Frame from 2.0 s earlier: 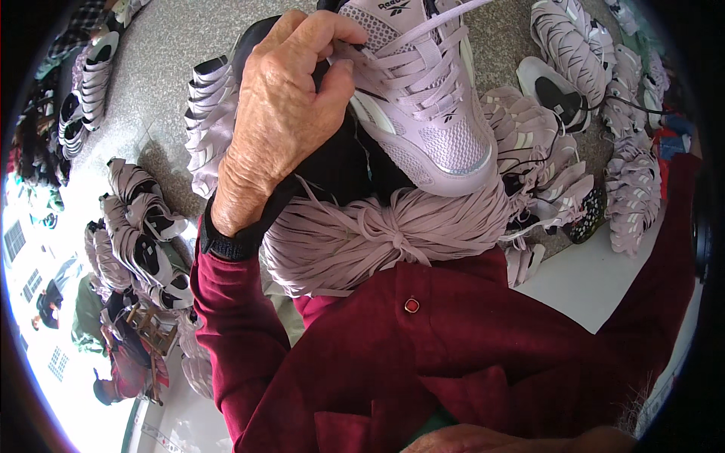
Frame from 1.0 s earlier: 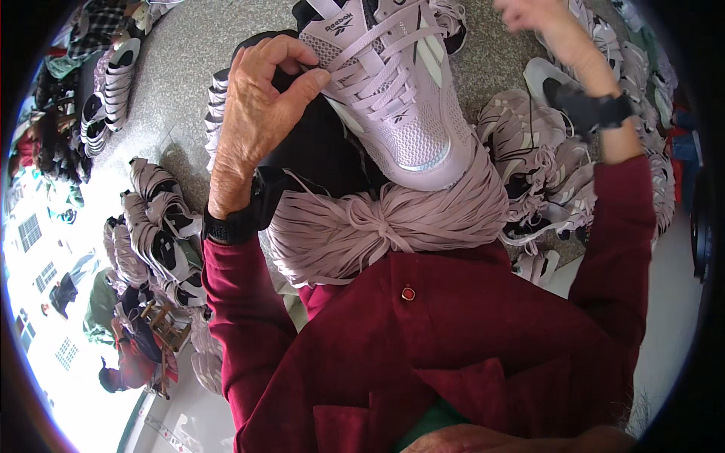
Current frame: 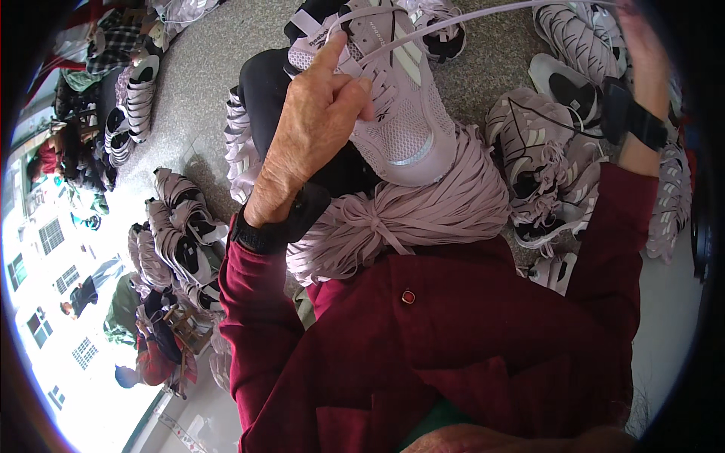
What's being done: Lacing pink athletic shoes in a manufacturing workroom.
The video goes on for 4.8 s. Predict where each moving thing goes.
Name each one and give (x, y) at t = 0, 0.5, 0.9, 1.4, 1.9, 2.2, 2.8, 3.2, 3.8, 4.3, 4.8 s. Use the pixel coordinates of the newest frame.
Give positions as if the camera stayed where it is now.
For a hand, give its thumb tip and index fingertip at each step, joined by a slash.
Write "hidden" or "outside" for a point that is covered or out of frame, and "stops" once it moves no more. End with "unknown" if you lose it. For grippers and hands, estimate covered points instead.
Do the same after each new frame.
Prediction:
pink athletic shoe: (385, 88) (386, 89) (393, 92) (393, 99) (412, 108) (414, 95) (418, 84) (394, 104) (374, 107) (363, 106) (372, 101)
pink shoelace: hidden hidden (448, 64) (388, 59) hidden hidden hidden (378, 52) (287, 91) (299, 94) (339, 74)
left hand: (367, 83)/(341, 41) (349, 37)/(356, 39) (380, 47)/(376, 61) (372, 52)/(373, 43) (411, 51)/(419, 52) (422, 47)/(426, 42) (423, 48)/(415, 44) (365, 77)/(366, 67) (200, 147)/(204, 143) (225, 160)/(217, 138) (308, 101)/(297, 87)

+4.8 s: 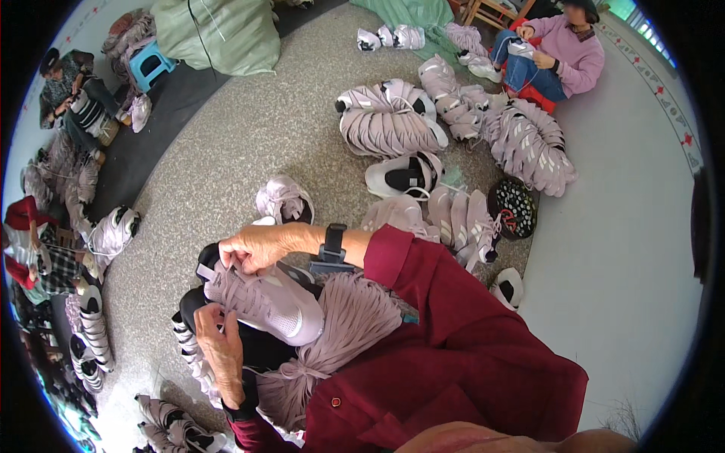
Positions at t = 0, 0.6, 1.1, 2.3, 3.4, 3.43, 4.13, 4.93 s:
pink athletic shoe: (266, 297) (265, 295) (268, 294) (274, 293) (270, 295) (269, 296) (269, 291) (274, 280)
pink shoelace: (238, 289) (242, 267) (254, 267) (214, 307) (238, 285) (237, 286) (235, 294) (231, 291)
left hand: (229, 314)/(218, 308) (239, 297)/(231, 287) (234, 295)/(231, 291) (165, 390)/(164, 388) (232, 308)/(228, 299) (233, 308)/(228, 299) (225, 325)/(225, 321) (215, 328)/(218, 325)
right hand: (243, 274)/(227, 269) (252, 258)/(229, 252) (273, 238)/(261, 237) (271, 230)/(256, 222) (242, 253)/(231, 242) (241, 256)/(230, 243) (238, 252)/(236, 246) (240, 219)/(242, 215)

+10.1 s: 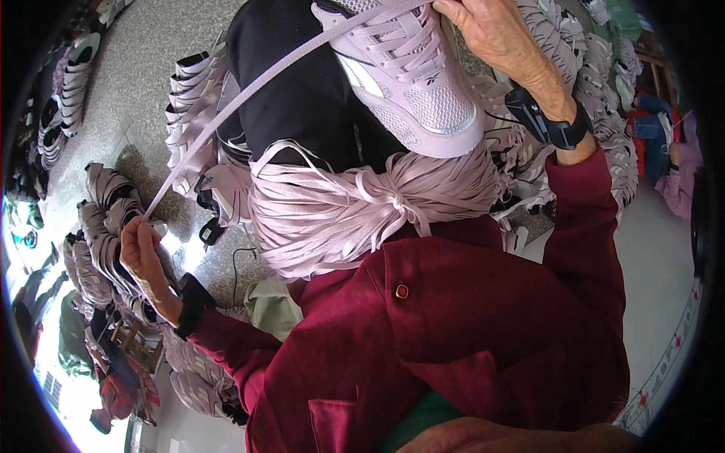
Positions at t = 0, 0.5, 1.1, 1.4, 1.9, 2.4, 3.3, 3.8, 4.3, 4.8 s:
pink athletic shoe: (410, 66) (414, 63) (405, 58) (400, 57) (403, 63) (402, 68) (401, 73) (400, 75) (398, 78) (402, 73)
pink shoelace: (278, 68) (264, 66) (260, 58) (253, 53) (275, 50) (386, 7) (388, 14) (383, 15) (379, 18) (386, 14)
left hand: (138, 222)/(143, 220) (118, 227)/(121, 220) (117, 208)/(113, 199) (96, 207)/(94, 197) (115, 176)/(104, 170) (350, 22)/(354, 4) (353, 11)/outside (341, 17)/(344, 1) (320, 23)/(322, 15) (328, 28)/(317, 21)
right hand: outside outside outside outside outside (435, 1)/outside outside outside outside outside

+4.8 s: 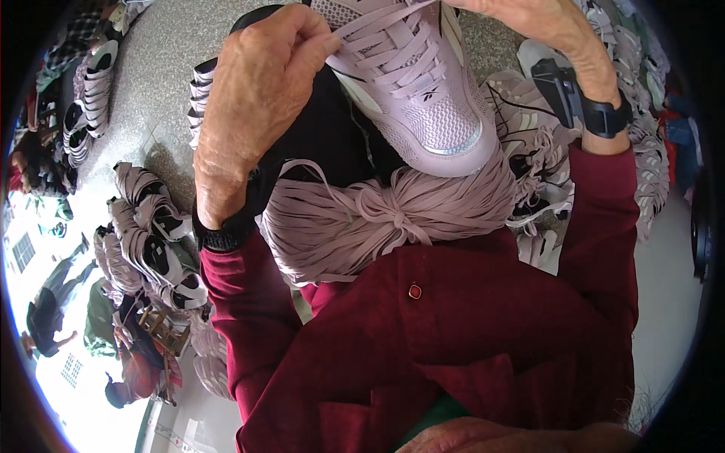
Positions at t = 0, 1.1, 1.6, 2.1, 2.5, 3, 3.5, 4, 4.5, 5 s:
pink athletic shoe: (410, 77) (403, 72) (420, 64) (438, 62) (435, 61) (432, 63) (434, 63) (438, 69) (432, 72) (413, 67)
pink shoelace: (379, 18) (260, 105) (241, 98) (250, 103) (351, 45) (384, 33) (397, 27) (439, 43) (377, 41) (375, 35)
left hand: (319, 40)/(310, 31) (176, 221)/(183, 219) (148, 214)/(147, 208) (144, 183)/(142, 160) (305, 36)/(307, 23) (347, 29)/(348, 26) (355, 24)/(352, 27) (368, 12)/(356, 18) (355, 19)/outside (356, 22)/outside
right hand: outside outside outside outside (401, 7)/(402, 11) (410, 10)/(401, 9) (409, 11)/(404, 8) (404, 10)/(388, 1) (402, 10)/(388, 2) outside

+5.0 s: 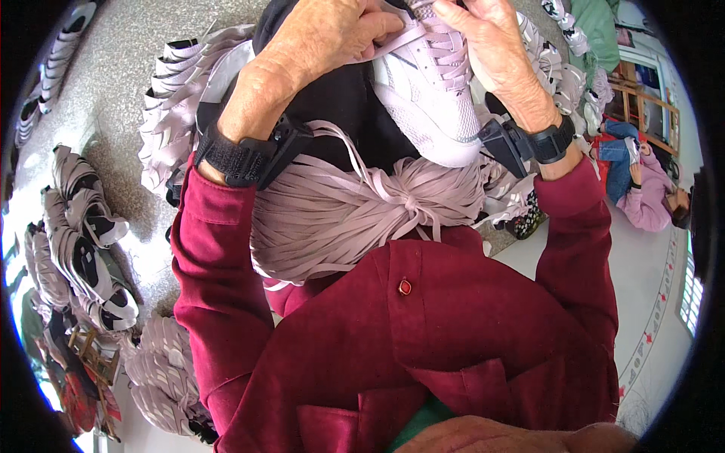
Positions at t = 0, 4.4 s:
pink athletic shoe: (428, 74) (400, 70)
pink shoelace: (402, 40) (495, 52)
left hand: (392, 24)/(400, 1) (412, 2)/outside
right hand: (439, 5)/(437, 6) (592, 53)/(587, 47)

